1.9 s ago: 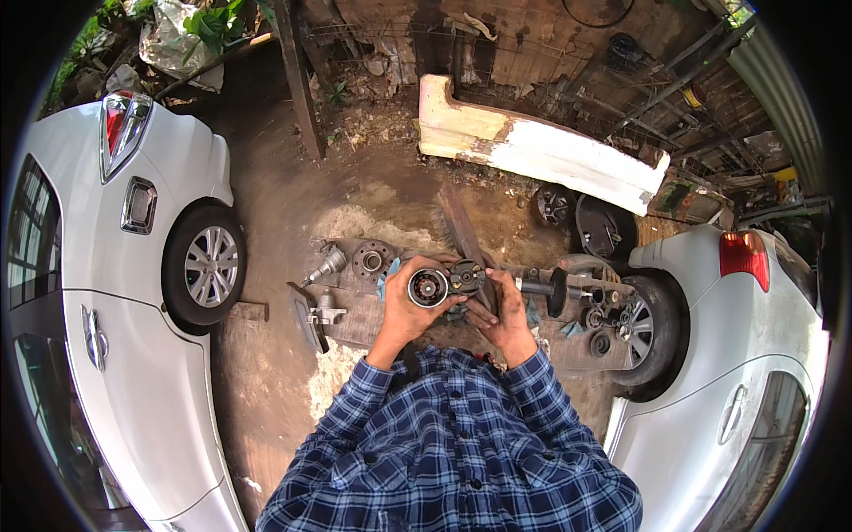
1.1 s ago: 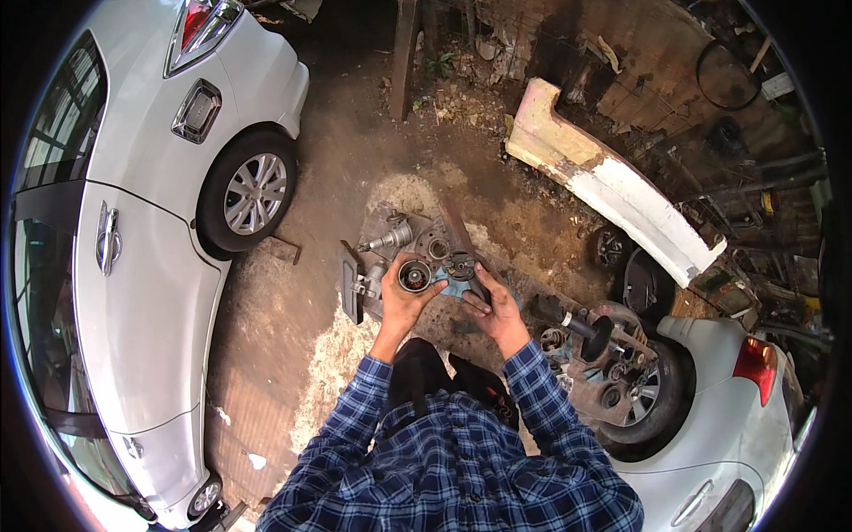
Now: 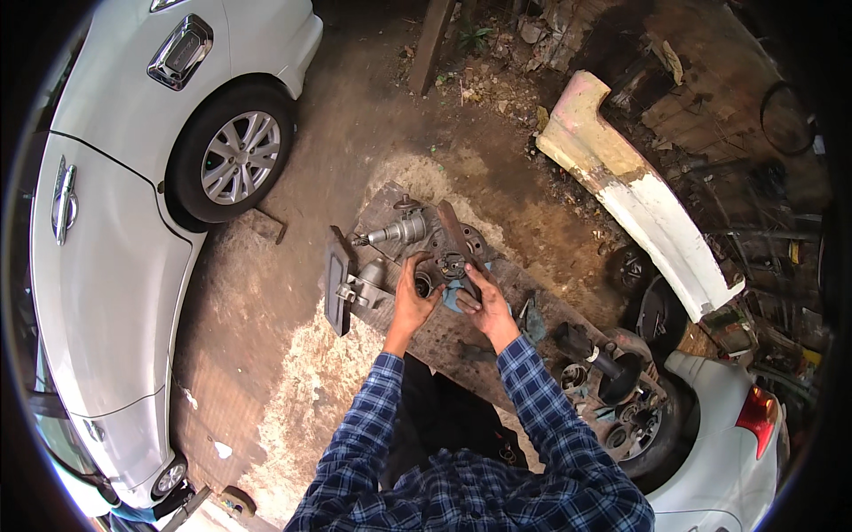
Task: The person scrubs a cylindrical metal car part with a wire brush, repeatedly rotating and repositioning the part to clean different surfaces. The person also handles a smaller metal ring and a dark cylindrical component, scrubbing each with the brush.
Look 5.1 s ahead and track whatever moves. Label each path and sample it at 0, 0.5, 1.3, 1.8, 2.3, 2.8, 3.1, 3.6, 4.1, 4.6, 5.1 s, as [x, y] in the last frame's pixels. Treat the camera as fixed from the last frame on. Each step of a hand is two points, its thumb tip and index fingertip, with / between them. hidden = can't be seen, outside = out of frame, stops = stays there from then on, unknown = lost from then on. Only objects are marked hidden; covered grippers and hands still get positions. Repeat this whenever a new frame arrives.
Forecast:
wooden-handled wire brush: [457, 242] [616, 230] [651, 424] [677, 396] [667, 382] [673, 393] [665, 386] [657, 385] [658, 401] [639, 398] [641, 408]
dark cylindrical component: [453, 265] [597, 274] [673, 376] [660, 371] [672, 369] [670, 366] [658, 367] [657, 386] [657, 393] [640, 394] [639, 389]
shiny cylindrical metal housing: [422, 282] [501, 316] stops
left hand: [445, 288]/[428, 257] [594, 315]/[609, 249] [666, 400]/[682, 356] [658, 382]/[674, 365] [659, 382]/[684, 373] [657, 376]/[679, 366] [647, 372]/[670, 364] [649, 386]/[668, 381] [653, 404]/[667, 383] [633, 401]/[656, 378] [625, 394]/[658, 355]
right hand: [471, 268]/[466, 259] [630, 289]/[610, 254] [664, 432]/[648, 418] [694, 404]/[665, 409] [688, 392]/[661, 400] [699, 394]/[670, 390] [688, 391]/[659, 392] [678, 394]/[649, 406] [665, 415]/[664, 383] [659, 405]/[637, 394] [667, 407]/[648, 389]

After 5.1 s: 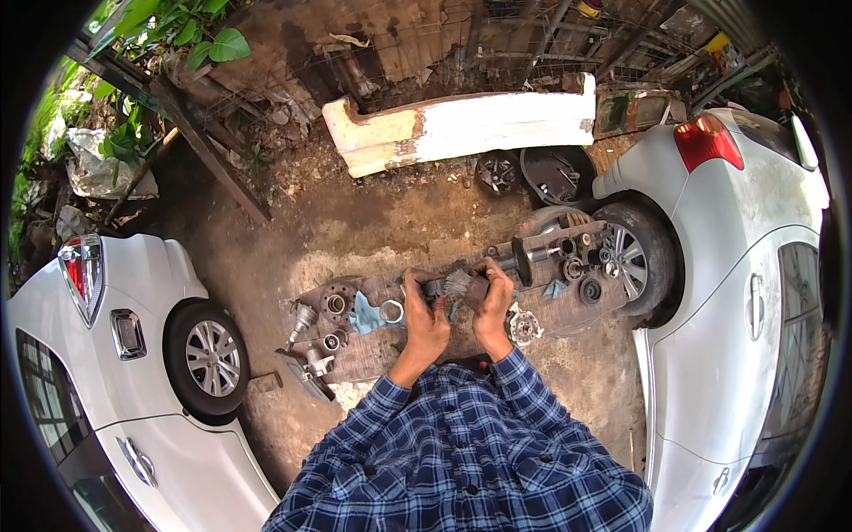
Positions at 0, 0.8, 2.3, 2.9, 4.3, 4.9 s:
wooden-handled wire brush: [474, 290] [474, 287] [491, 268] [475, 288] [478, 285] [472, 304]
left hand: [436, 298]/[410, 265] [438, 295]/[412, 263] [428, 291]/[419, 272] [442, 291]/[429, 279] [450, 302]/[432, 271] [438, 297]/[426, 279]
right hand: [491, 271]/[476, 271] [493, 271]/[479, 267] [499, 272]/[494, 254] [497, 264]/[487, 272] [500, 274]/[485, 285] [495, 286]/[479, 283]

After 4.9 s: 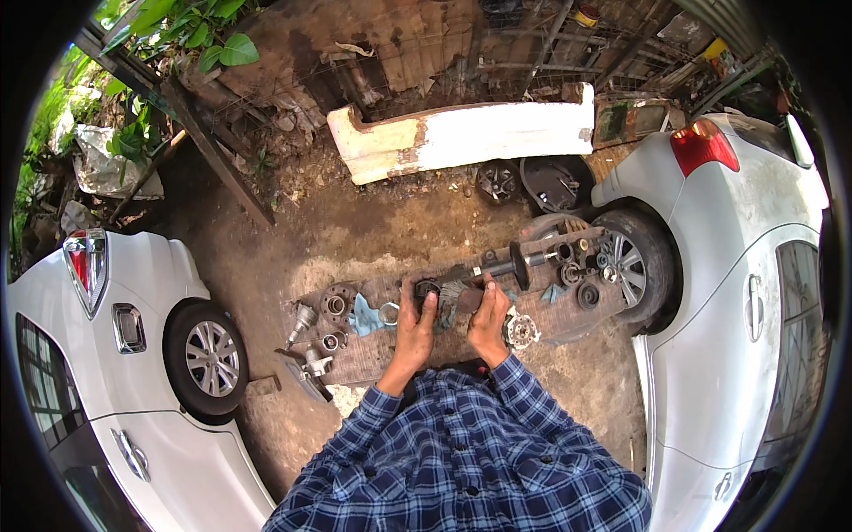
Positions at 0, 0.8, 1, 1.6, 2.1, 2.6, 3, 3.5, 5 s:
wooden-handled wire brush: [467, 301] [461, 298] [480, 277] [516, 269] [511, 276] [474, 286] [473, 283] [473, 292] [475, 299]
dark cylindrical component: [426, 293] [427, 288] [426, 286] [427, 286] [436, 277] [438, 288] [433, 290] [432, 299] [418, 290]
left hand: [434, 292]/[423, 277] [428, 287]/[418, 272] [416, 282]/[427, 269] [408, 277]/[431, 265] [425, 281]/[439, 257] [430, 281]/[444, 274] [426, 286]/[436, 276] [425, 292]/[423, 275] [436, 292]/[440, 266]
right hand: [490, 282]/[474, 280] [485, 280]/[472, 274] [499, 268]/[488, 273] [533, 266]/[518, 258] [527, 269]/[509, 271] [502, 261]/[487, 264] [492, 265]/[475, 269] [495, 267]/[473, 271] [506, 269]/[485, 272]

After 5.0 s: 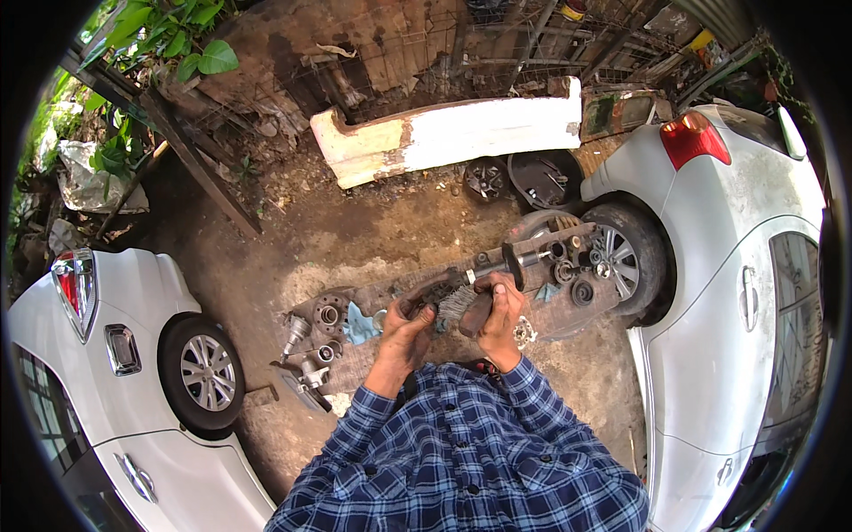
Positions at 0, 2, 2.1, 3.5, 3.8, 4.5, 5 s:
wooden-handled wire brush: [473, 311] [471, 308] [473, 307] [464, 288] [493, 287] [487, 280] [459, 288]
dark cylindrical component: [414, 305] [425, 306] [425, 306] [417, 295] [433, 305] [427, 292] [414, 286]
left hand: [434, 307]/[435, 278] [448, 325]/[421, 286] [450, 326]/[422, 287] [442, 315]/[413, 277] [435, 329]/[442, 278] [443, 308]/[423, 275] [431, 304]/[410, 269]
right hand: [504, 280]/[482, 282] [495, 289]/[474, 302] [497, 290]/[475, 301] [488, 276]/[473, 281] [510, 280]/[495, 275] [495, 295]/[494, 272] [471, 302]/[474, 279]

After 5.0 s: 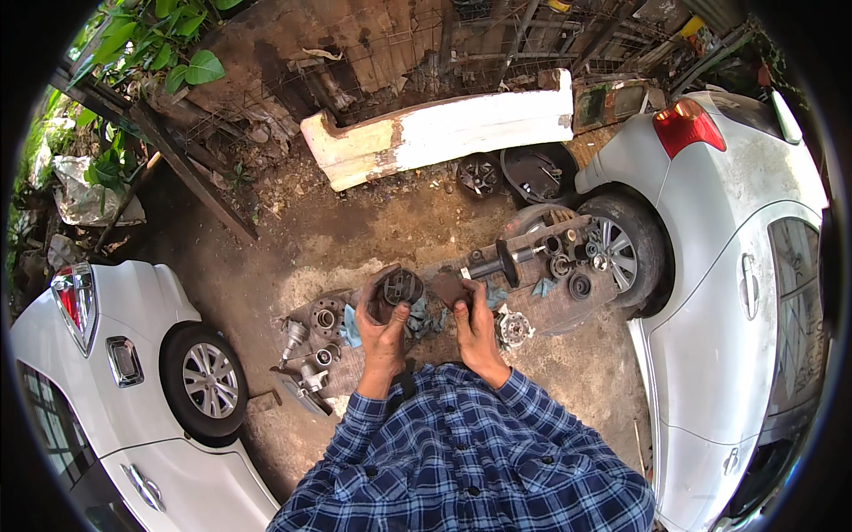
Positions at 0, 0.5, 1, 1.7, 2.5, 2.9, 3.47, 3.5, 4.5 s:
wooden-handled wire brush: [449, 289] [488, 278] [473, 294] [466, 300] [465, 301] [472, 300] [485, 278] [484, 276] [492, 283]
dark cylindrical component: [402, 289] [400, 295] [423, 299] [418, 294] [418, 294] [410, 295] [423, 288] [423, 288] [430, 286]
left hand: [418, 306]/[398, 271] [396, 305]/[407, 278] [397, 292]/[422, 289] [389, 295]/[400, 281] [407, 296]/[416, 283] [394, 291]/[418, 282] [406, 288]/[423, 272] [408, 289]/[423, 272] [437, 310]/[412, 261]
right hand: [460, 302]/[464, 278] [494, 287]/[497, 272] [482, 307]/[482, 281] [473, 308]/[472, 281] [482, 302]/[475, 280] [487, 303]/[481, 283] [501, 285]/[495, 271] [501, 286]/[495, 271] [504, 288]/[503, 272]

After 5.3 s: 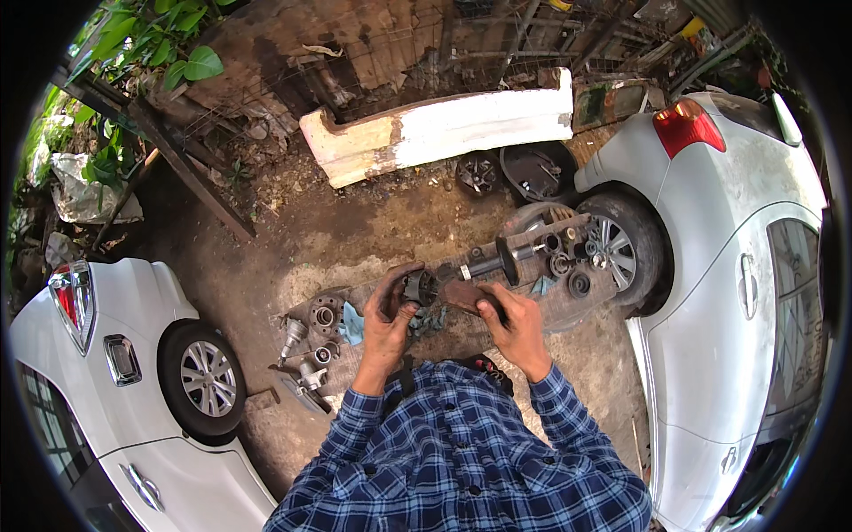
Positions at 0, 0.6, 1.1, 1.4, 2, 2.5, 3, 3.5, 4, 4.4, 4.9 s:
wooden-handled wire brush: [465, 297] [459, 285] [456, 289] [451, 286] [481, 283] [455, 285] [454, 280] [445, 284] [443, 275] [439, 279] [444, 299]
dark cylindrical component: [419, 287] [417, 289] [413, 283] [408, 276] [410, 279] [415, 282] [419, 283] [416, 280] [412, 278] [411, 280] [409, 273]
left hand: [425, 309]/[416, 268] [427, 307]/[420, 270] [420, 298]/[414, 264] [406, 290]/[407, 258] [393, 290]/[406, 257] [413, 292]/[417, 264] [419, 286]/[417, 265] [412, 281]/[418, 262] [406, 278]/[406, 261] [401, 271]/[402, 262] [415, 275]/[407, 255]
right hand: [477, 301]/[481, 287] [474, 293]/[476, 285] [466, 297]/[468, 287] [464, 293]/[472, 276] [498, 277]/[490, 283] [467, 294]/[473, 276] [465, 291]/[467, 277] [459, 294]/[463, 281] [456, 287]/[456, 276] [450, 291]/[453, 275] [457, 272]/[439, 282]

